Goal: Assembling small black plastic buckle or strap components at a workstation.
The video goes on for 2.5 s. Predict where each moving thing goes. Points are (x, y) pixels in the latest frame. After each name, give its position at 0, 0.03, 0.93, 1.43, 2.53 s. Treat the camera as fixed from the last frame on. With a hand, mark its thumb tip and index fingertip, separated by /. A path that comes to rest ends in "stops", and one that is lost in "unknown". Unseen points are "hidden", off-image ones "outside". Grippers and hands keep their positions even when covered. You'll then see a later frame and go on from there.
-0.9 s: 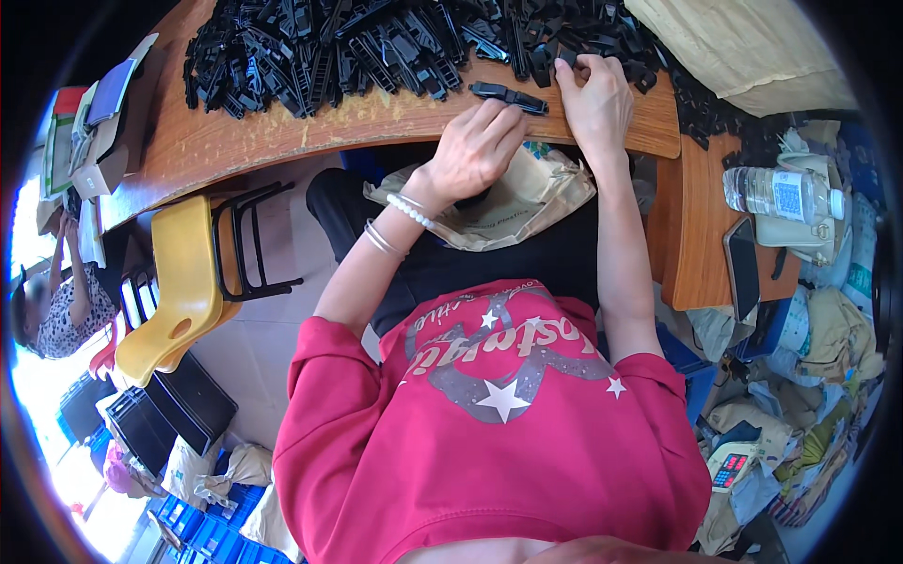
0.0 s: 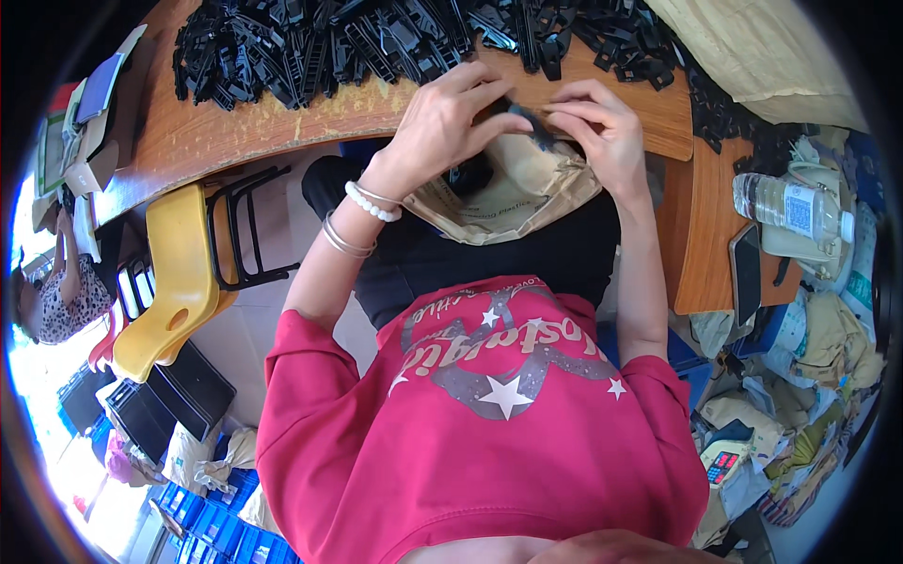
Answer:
long black plastic buckle piece: (528, 123) (524, 141) hidden hidden hidden
long black plastic buckle piece: hidden hidden (536, 69) (570, 92) hidden
left hand: (506, 108)/(511, 86) (507, 103)/(515, 79) (507, 93)/(515, 75) (550, 111)/(545, 95) (499, 84)/(518, 64)
right hand: (549, 113)/(549, 92) (553, 105)/(555, 88) (591, 95)/(602, 80) (600, 101)/(608, 83) (574, 74)/(586, 58)

